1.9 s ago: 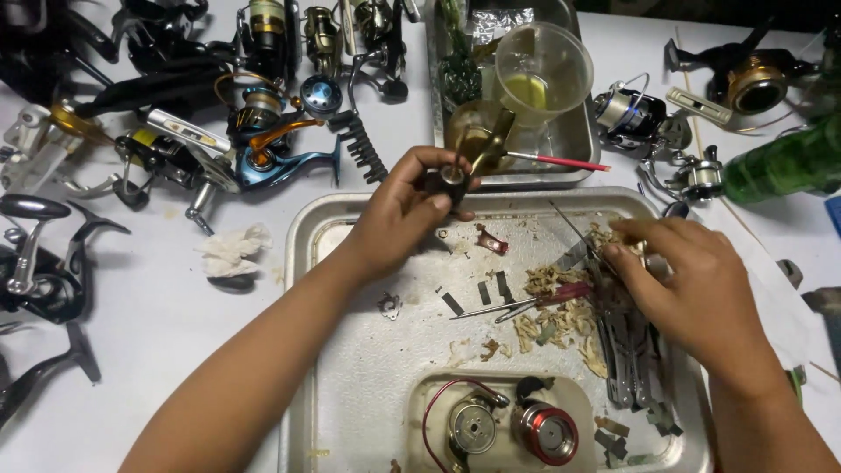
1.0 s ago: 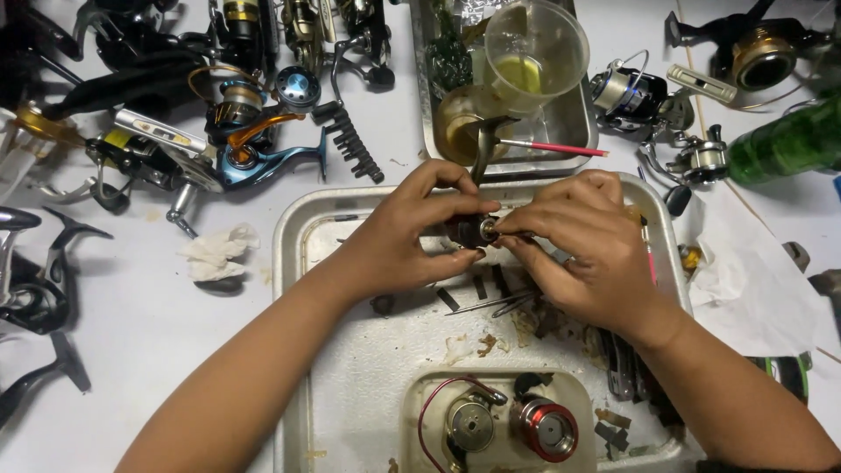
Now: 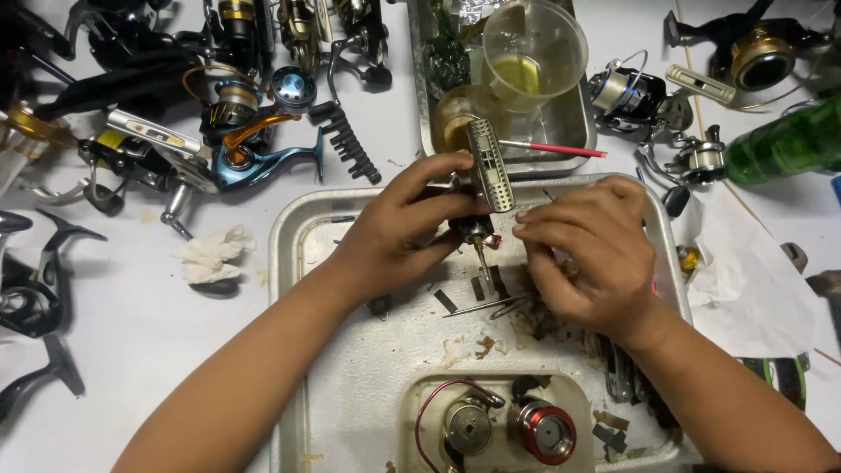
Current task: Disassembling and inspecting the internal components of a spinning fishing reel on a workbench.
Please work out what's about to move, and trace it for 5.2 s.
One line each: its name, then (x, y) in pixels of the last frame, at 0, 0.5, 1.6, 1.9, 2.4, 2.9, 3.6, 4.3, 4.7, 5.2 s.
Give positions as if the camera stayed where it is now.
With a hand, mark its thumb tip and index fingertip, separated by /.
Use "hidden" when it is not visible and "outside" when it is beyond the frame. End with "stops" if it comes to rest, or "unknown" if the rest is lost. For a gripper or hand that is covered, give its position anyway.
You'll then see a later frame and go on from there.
spinning reel body with bronze foot and shaft: (473, 217) (470, 219) (485, 219) (490, 214) (485, 197) stops
left hand: (461, 232)/(482, 202) (464, 246)/(449, 170) (470, 248)/(495, 192) (477, 247)/(490, 161) (459, 207)/(463, 169) (469, 219)/(464, 166) (477, 234)/(474, 164) (471, 225)/(475, 170) stops
right hand: (530, 243)/(522, 235) (490, 252)/(492, 228) (523, 222)/(534, 193) (516, 227)/(511, 198) (515, 217)/(517, 193) (511, 210)/(516, 210) (525, 211)/(515, 212) (513, 221)/(514, 220) (525, 220)/(533, 207) (522, 223)/(529, 211)

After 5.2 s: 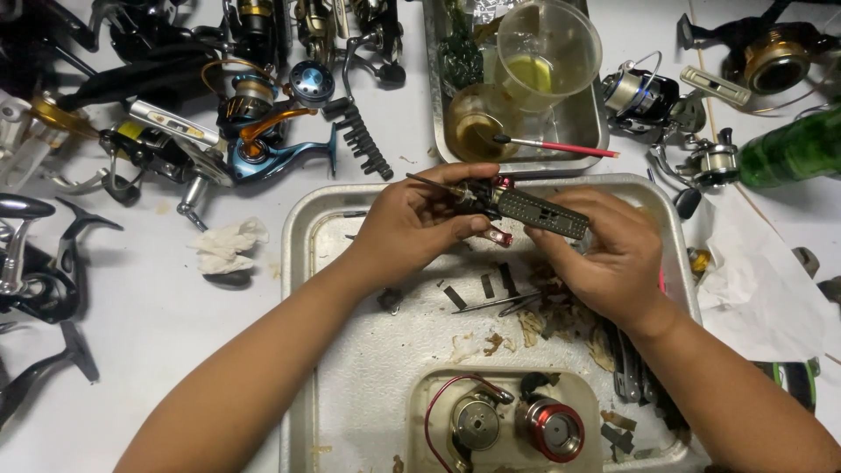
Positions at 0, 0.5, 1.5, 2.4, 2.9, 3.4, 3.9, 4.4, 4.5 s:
left hand: (486, 227)/(493, 167) (487, 223)/(492, 164) (484, 226)/(490, 171) (483, 221)/(484, 177) (479, 220)/(479, 187) (483, 228)/(471, 200) stops
right hand: (534, 223)/(542, 211) (538, 227)/(549, 197) (530, 228)/(540, 208) (525, 218)/(532, 207) (526, 221)/(526, 220) (527, 221)/(534, 201) stops

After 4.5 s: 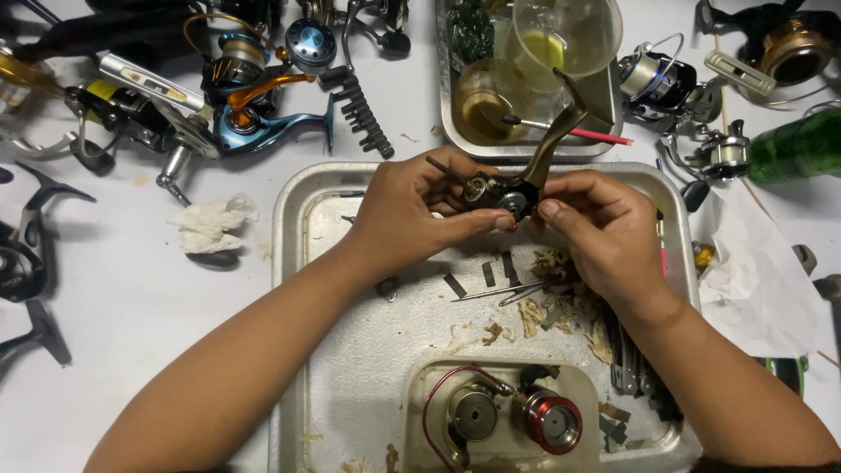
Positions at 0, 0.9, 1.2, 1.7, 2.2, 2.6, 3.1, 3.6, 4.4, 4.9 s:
left hand: (495, 222)/(479, 184) (503, 233)/(486, 196) (499, 221)/(483, 193) (500, 205)/(482, 187) (501, 202)/(482, 182) (497, 204)/(480, 184) (499, 223)/(481, 195) (508, 235)/(487, 196) (514, 240)/(486, 206) (512, 229)/(480, 199)
right hand: (545, 206)/(546, 186) (538, 213)/(549, 188) (537, 212)/(544, 185) (541, 212)/(536, 184) (537, 215)/(543, 195) (533, 218)/(545, 202) (536, 219)/(538, 191) (530, 223)/(528, 201) (539, 218)/(538, 209) (535, 215)/(531, 203)

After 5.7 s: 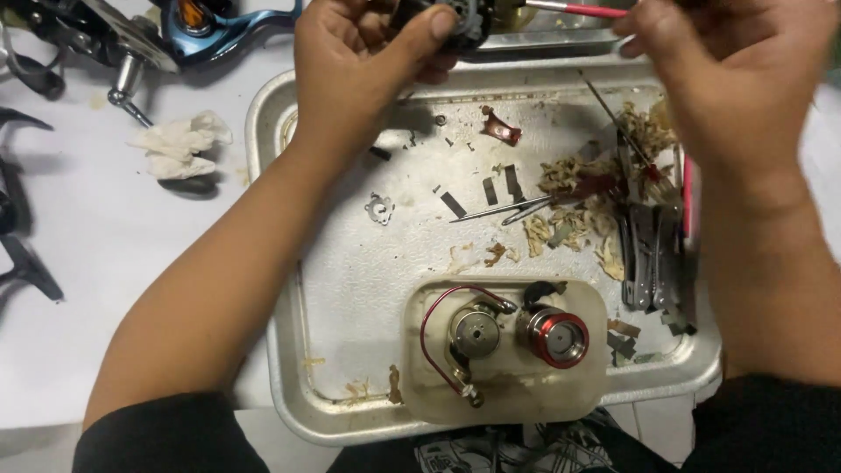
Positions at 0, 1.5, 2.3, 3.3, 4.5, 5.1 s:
spinning reel body with bronze foot and shaft: (453, 18) (472, 27) (470, 32) (475, 40) (505, 73) (499, 75)
round reel side cover, black inside: hidden (601, 193) (620, 168) (671, 150) (710, 201) (670, 205)
left hand: (449, 13)/(418, 6) (463, 33)/(419, 17) (460, 35)/(414, 18) (463, 48)/(422, 26) (487, 88)/(472, 55) (480, 89)/(465, 54)
right hand: (637, 3)/(636, 7) (627, 189)/(634, 160) (651, 174)/(652, 140) (704, 160)/(684, 117) (636, 219)/(742, 141) (628, 218)/(700, 168)

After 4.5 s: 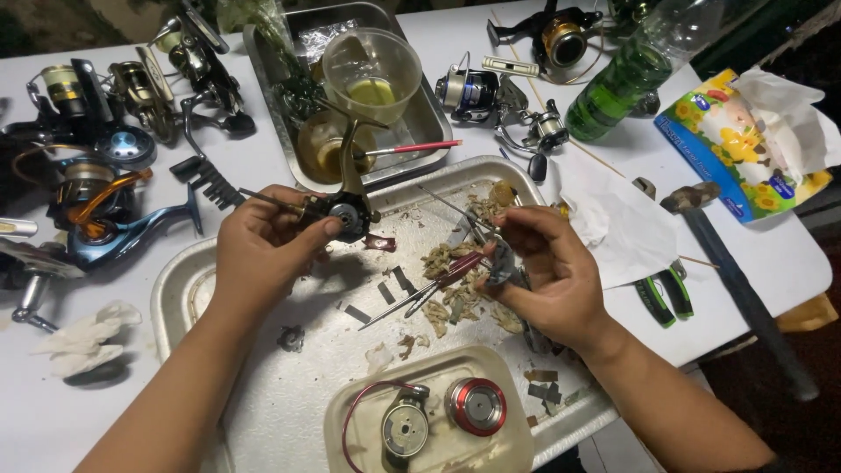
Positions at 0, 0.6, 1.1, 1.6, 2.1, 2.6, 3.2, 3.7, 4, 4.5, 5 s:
spinning reel body with bronze foot and shaft: (346, 213) (342, 216) (340, 221) (333, 214) (333, 211) (332, 211) (331, 210) (328, 212) (328, 218) (362, 302) (372, 354)
round reel side cover, black inside: (501, 260) (477, 270) (428, 240) (440, 231) (475, 214) (475, 214) (473, 214) (485, 216) (463, 249) (457, 289) (457, 289)
left hand: (334, 227)/(320, 208) (331, 228)/(316, 208) (344, 235)/(317, 215) (341, 228)/(315, 208) (335, 226)/(322, 198) (334, 225)/(321, 197) (334, 225)/(321, 198) (336, 222)/(323, 197) (337, 221)/(320, 209) (368, 280)/(343, 275) (263, 343)/(269, 293)
right hand: (479, 286)/(514, 214) (472, 287)/(495, 238) (423, 267)/(420, 209) (429, 251)/(433, 193) (453, 256)/(486, 184) (453, 255)/(484, 183) (452, 256)/(480, 182) (464, 257)/(492, 180) (467, 276)/(439, 229) (415, 220)/(399, 169) (388, 235)/(394, 237)

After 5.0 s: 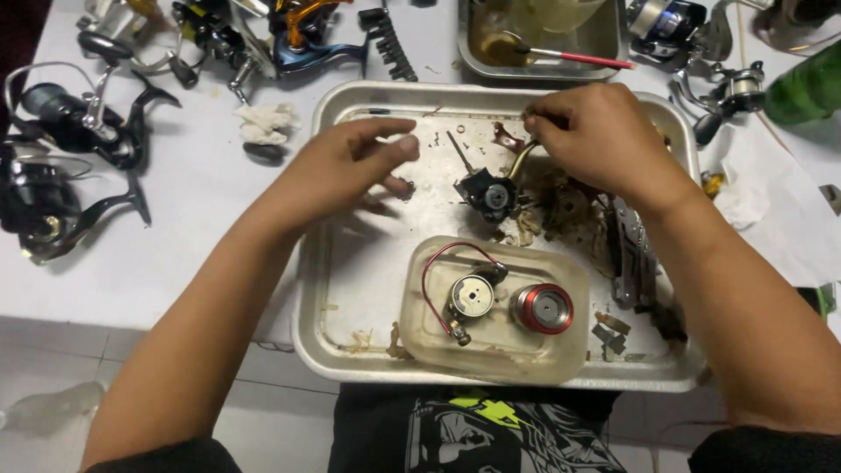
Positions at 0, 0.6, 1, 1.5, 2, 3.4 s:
crumpled white tissue: (264, 124) (279, 129) (393, 69) (442, 97) (518, 101) (459, 59)
left hand: (411, 146)/(416, 128) (284, 132)/(283, 109) (387, 60)/outside (313, 52)/outside (252, 99)/outside (451, 179)/(496, 134)
right hand: (533, 121)/(534, 130) (526, 142)/(532, 139) (433, 113)/(422, 42) (433, 126)/(442, 112) (520, 138)/(522, 114) (457, 87)/(449, 71)

